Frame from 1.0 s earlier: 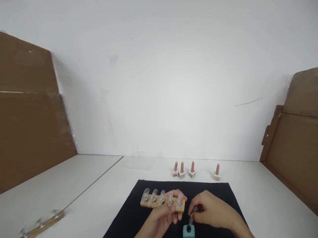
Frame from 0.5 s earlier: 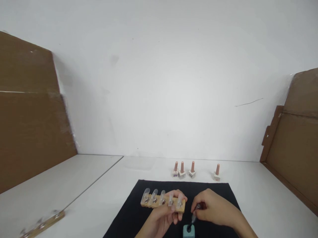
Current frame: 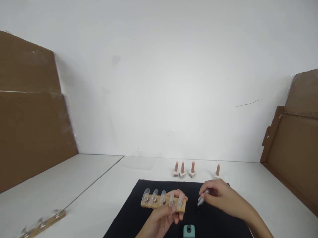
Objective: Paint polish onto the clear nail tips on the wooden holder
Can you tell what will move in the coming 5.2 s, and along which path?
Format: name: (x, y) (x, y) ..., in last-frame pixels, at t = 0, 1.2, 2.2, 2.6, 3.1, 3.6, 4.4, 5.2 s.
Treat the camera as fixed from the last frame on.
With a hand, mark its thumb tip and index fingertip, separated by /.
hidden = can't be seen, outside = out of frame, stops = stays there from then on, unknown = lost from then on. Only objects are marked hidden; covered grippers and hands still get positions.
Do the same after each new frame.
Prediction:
wooden holder with clear nail tips: (163, 203) (168, 206) (171, 217) (170, 216) (170, 214) (170, 215) (168, 215) (172, 220)
silver nail polish brush cap: (203, 197) (203, 195) (202, 211) (204, 207) (203, 204) (202, 201) (201, 203) (207, 201)
left hand: (179, 204)/(185, 200) (185, 207)/(189, 203) (191, 223)/(195, 219) (190, 221)/(193, 216) (184, 220)/(192, 215) (186, 221)/(193, 216) (182, 221)/(190, 216) (186, 234)/(195, 230)
right hand: (204, 195)/(199, 201) (201, 188)/(201, 199) (200, 202)/(198, 211) (202, 200)/(201, 210) (200, 197)/(200, 208) (200, 194)/(200, 205) (199, 195)/(199, 205) (202, 192)/(203, 205)

